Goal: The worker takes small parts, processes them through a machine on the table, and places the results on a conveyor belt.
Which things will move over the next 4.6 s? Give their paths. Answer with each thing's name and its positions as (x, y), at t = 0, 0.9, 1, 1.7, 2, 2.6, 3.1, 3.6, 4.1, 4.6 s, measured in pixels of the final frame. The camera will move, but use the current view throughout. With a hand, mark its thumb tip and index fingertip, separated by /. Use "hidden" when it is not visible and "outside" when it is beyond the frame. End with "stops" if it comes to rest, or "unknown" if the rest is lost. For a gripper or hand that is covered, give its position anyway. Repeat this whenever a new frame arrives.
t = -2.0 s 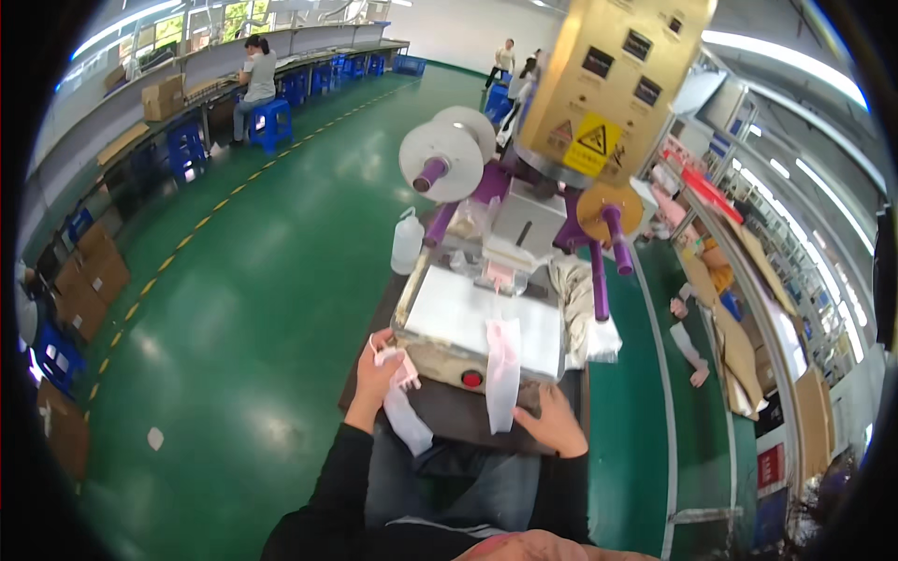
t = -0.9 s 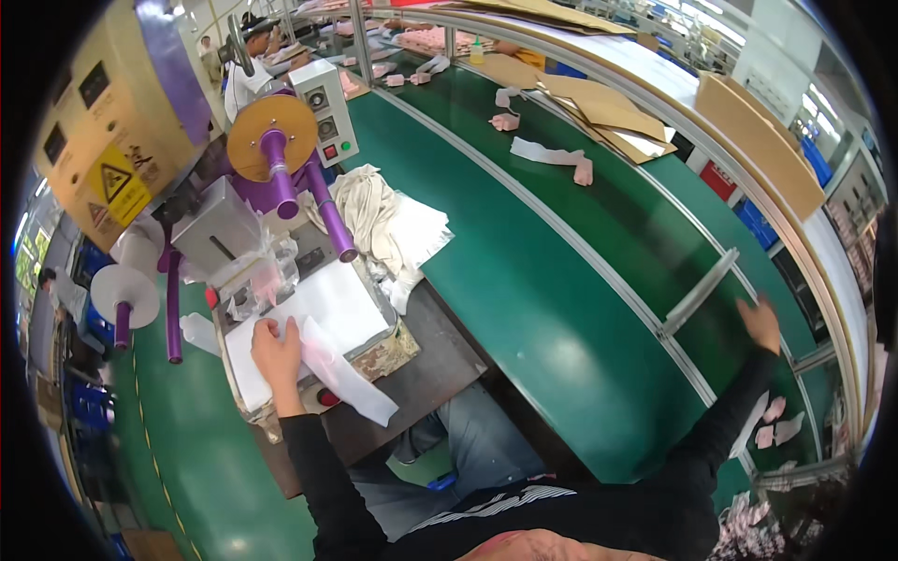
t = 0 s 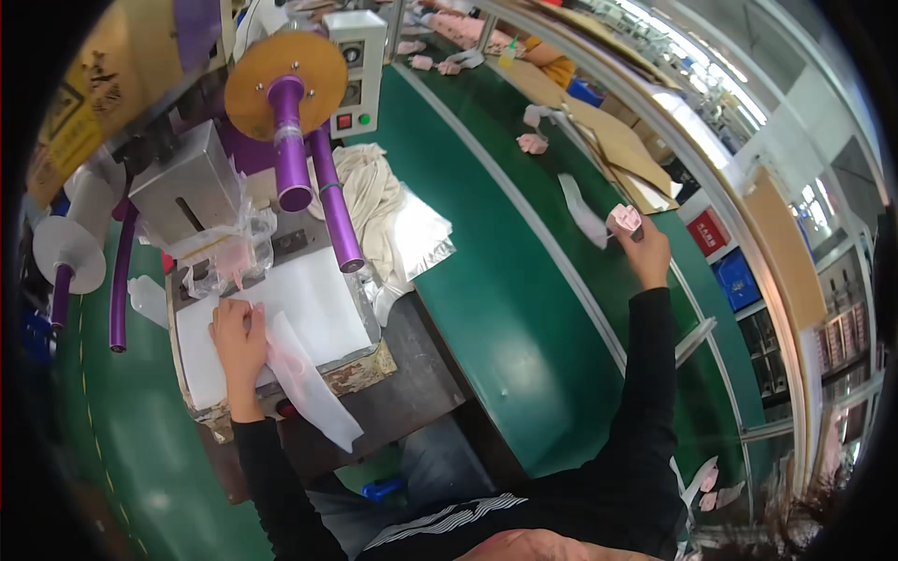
pink charger with bagged cable: (285, 351) (235, 442) (240, 435) (244, 446) (243, 443) (253, 444) (250, 449) (247, 442) (239, 486) (724, 430)
pink charger with bagged cable: (615, 224) (317, 346) (311, 337) (300, 316) (318, 307) (292, 313) (273, 324) (270, 335) stops
left hand: (260, 313)/(251, 316) (211, 421)/(183, 406) (220, 417)/(194, 402) (225, 425)/(202, 408) (226, 425)/(202, 409) (236, 428)/(211, 413) (229, 432)/(205, 413) (226, 423)/(207, 406) (211, 507)/(186, 440) (406, 408)/(398, 395)
right hand: (619, 231)/(632, 221) (313, 301)/(302, 283) (306, 294)/(295, 282) (269, 238)/(269, 249) (280, 246)/(300, 220) (244, 252)/(262, 219) (231, 277)/(239, 229) (378, 388)/(392, 345) (271, 523)/(233, 428) (724, 444)/(737, 438)

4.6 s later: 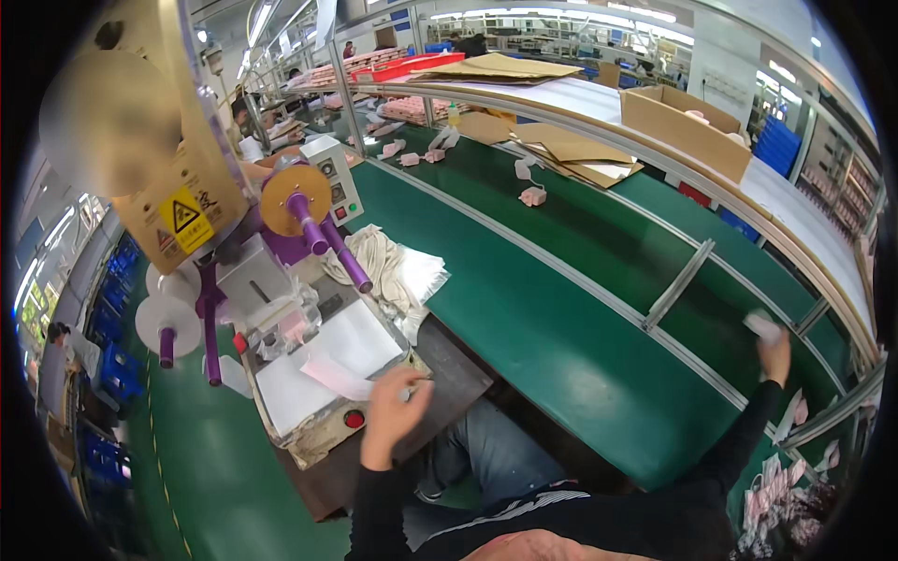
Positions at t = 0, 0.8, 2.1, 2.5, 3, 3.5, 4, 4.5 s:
pink charger with bagged cable: (323, 369) (332, 390) (327, 467) (321, 473) (329, 470) (326, 474) (551, 316) hidden
pink charger with bagged cable: (532, 194) (534, 196) (325, 364) (333, 371) (326, 389) stops
left hand: (429, 385)/(422, 379) (314, 363)/(306, 367) (318, 448)/(305, 439) (317, 456)/(303, 447) (314, 455)/(301, 447) (301, 465)/(288, 455) (458, 415)/(449, 391) (305, 382)/(282, 377)
right hand: (764, 338)/(776, 326) (539, 204)/(529, 191) (295, 328)/(301, 300) (293, 327)/(293, 299) (353, 337)/(345, 298) (374, 486)/(339, 444) (586, 325)/(567, 281) (650, 244)/(658, 253)

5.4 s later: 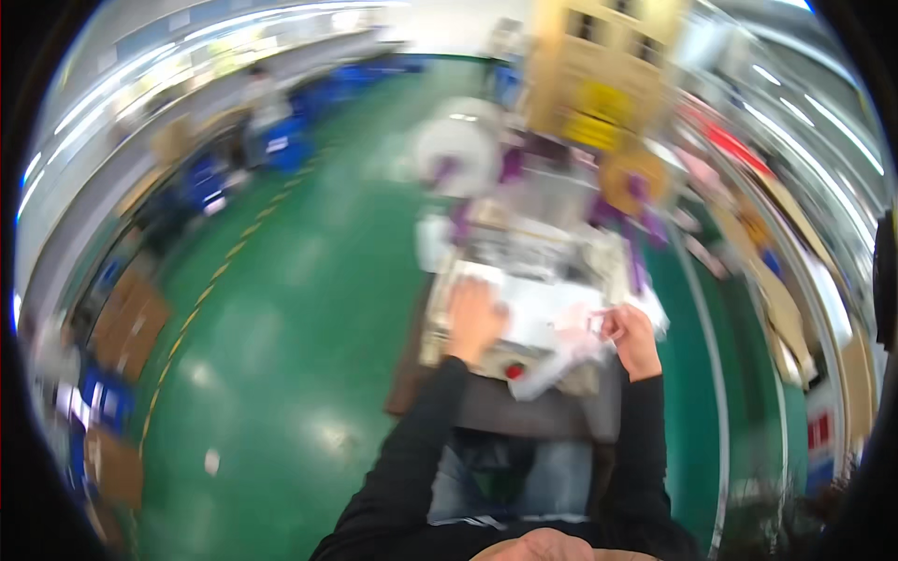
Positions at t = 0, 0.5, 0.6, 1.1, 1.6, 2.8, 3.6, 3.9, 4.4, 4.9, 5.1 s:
pink charger with bagged cable: (575, 337) (766, 551) hidden hidden hidden hidden hidden hidden hidden hidden hidden
left hand: (499, 307)/(486, 290) (478, 290)/(466, 269) (472, 289)/(462, 268) (469, 278)/(451, 272) (470, 266)/(452, 274) stops
right hand: (623, 312)/(616, 324) (779, 539)/(775, 544) (764, 540)/(761, 546) (759, 378)/(765, 387) (762, 444)/(768, 436) (748, 471)/(742, 474) (744, 478)/(730, 481) (730, 494)/(721, 481) (755, 483)/(739, 480) (751, 477)/(739, 471) (749, 478)/(738, 470)

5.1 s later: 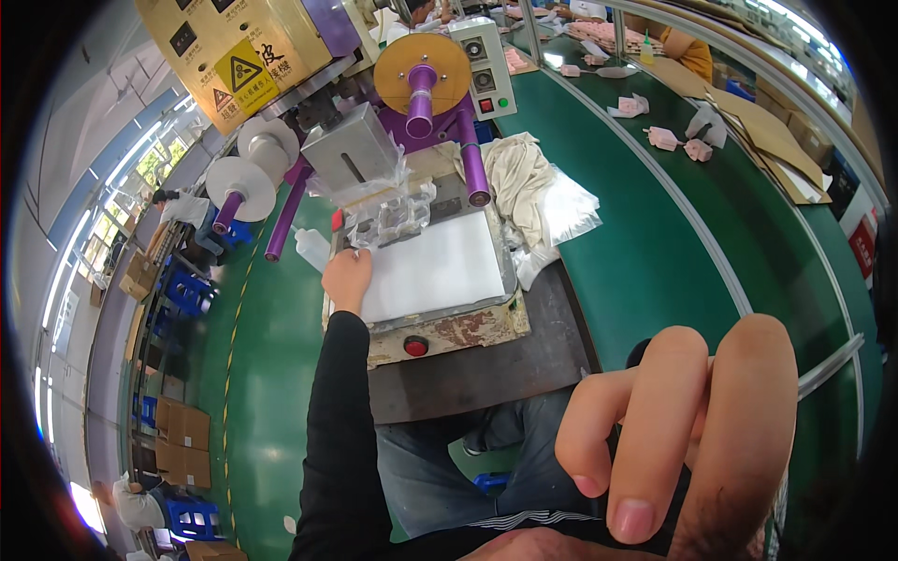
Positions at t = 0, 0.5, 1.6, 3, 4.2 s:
right hand: (689, 555)/(662, 532) (684, 547)/(662, 524) (674, 530)/(661, 498) (689, 527)/(685, 490) (674, 560)/(682, 512)

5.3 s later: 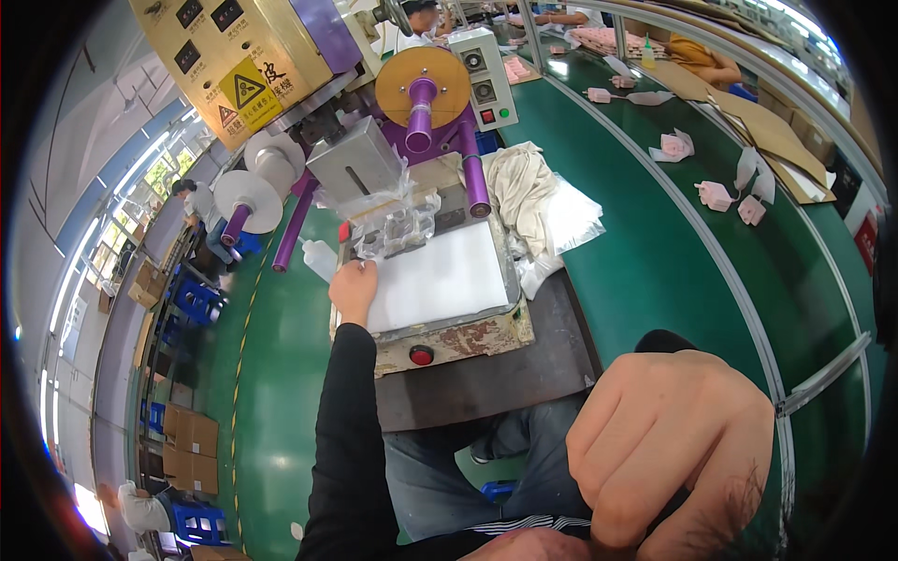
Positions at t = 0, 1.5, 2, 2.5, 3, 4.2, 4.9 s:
right hand: (668, 557)/(640, 552) outside outside outside outside outside/(573, 528) outside/(621, 532)

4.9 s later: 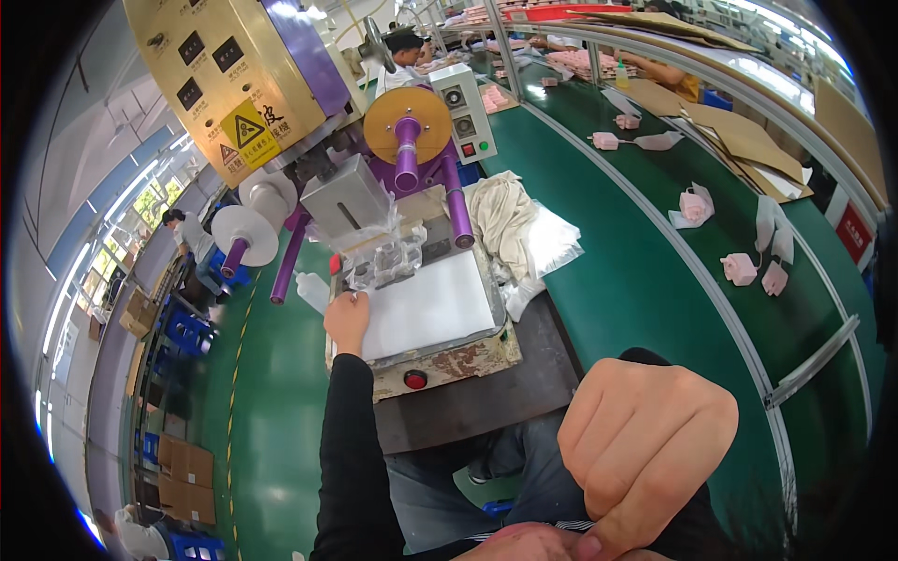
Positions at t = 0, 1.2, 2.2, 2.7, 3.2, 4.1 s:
right hand: (584, 529)/(604, 508) (569, 557)/(558, 521) (559, 504)/(592, 492) (594, 555)/(589, 533) (564, 535)/(567, 514) (572, 528)/(577, 516)

